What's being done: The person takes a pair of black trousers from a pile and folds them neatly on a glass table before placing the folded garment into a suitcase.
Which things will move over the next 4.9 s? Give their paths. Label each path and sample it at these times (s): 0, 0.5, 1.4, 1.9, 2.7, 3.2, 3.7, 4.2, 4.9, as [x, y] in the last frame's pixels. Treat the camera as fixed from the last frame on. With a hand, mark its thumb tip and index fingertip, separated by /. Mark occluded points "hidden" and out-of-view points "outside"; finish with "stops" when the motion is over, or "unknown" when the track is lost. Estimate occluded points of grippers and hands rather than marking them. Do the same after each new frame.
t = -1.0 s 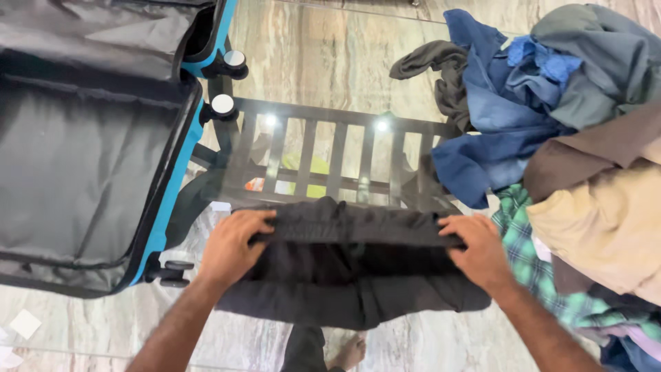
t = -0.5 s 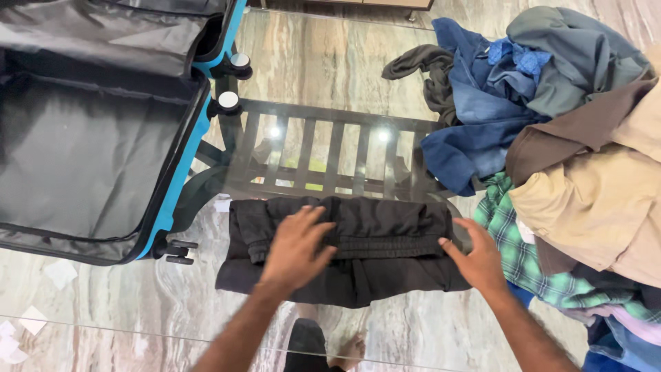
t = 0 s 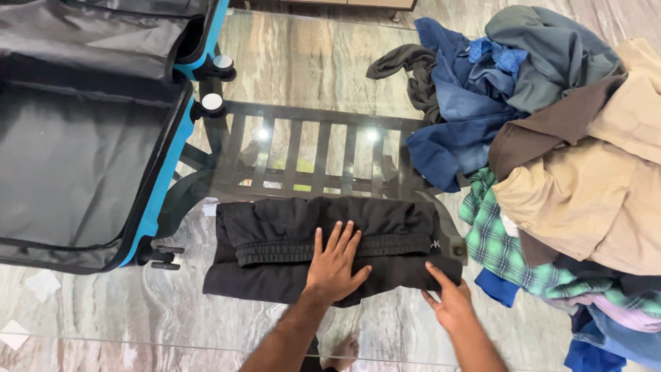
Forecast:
black trousers: [330, 248] [323, 244] [240, 241] [250, 242] [257, 247] [252, 254] [259, 270] [226, 270] outside
left hand: [369, 271]/[353, 232] [342, 236]/[343, 217] [201, 225]/[210, 201] [248, 251]/[238, 214] [222, 252]/[200, 219] [203, 244]/[177, 230] [222, 263]/[209, 254] [183, 262]/[159, 221] outside
right hand: [431, 268]/[439, 266] [390, 242]/[418, 216] [192, 291]/[186, 250] [264, 267]/[287, 235] [290, 241]/[325, 223] [280, 254]/[314, 231] [285, 265]/[307, 251] [259, 273]/[282, 251] outside/[23, 175]

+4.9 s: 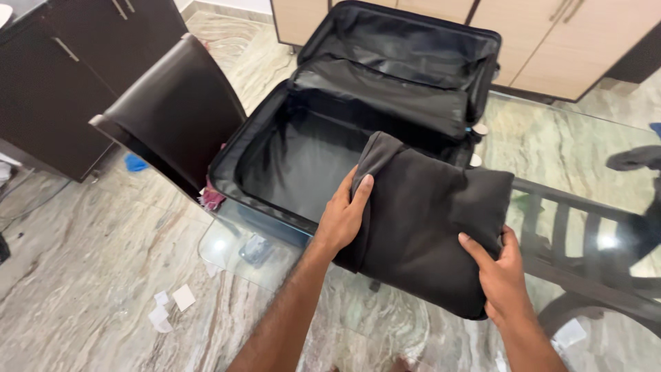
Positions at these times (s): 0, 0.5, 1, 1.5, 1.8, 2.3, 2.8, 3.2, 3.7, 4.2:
black trousers: [426, 222] [377, 147] [319, 138] [291, 168] [281, 160] [269, 157] [276, 166] [280, 166] [286, 173] [289, 174]
left hand: [367, 177]/[357, 164] [338, 119]/[329, 114] [297, 134]/[286, 116] [272, 171]/[264, 145] [274, 168]/[263, 141] [257, 180]/[252, 166] [284, 186]/[284, 156] [284, 191]/[285, 163] [286, 193]/[285, 166] [367, 202]/[372, 183]
right hand: [464, 237]/[482, 220] [415, 166]/[436, 155] [348, 151]/[369, 149] [310, 189]/[343, 186] [298, 188]/[332, 180] [288, 194]/[322, 181] [287, 202]/[320, 192] [295, 208]/[332, 195] [316, 204]/[344, 208] [406, 214]/[422, 210]

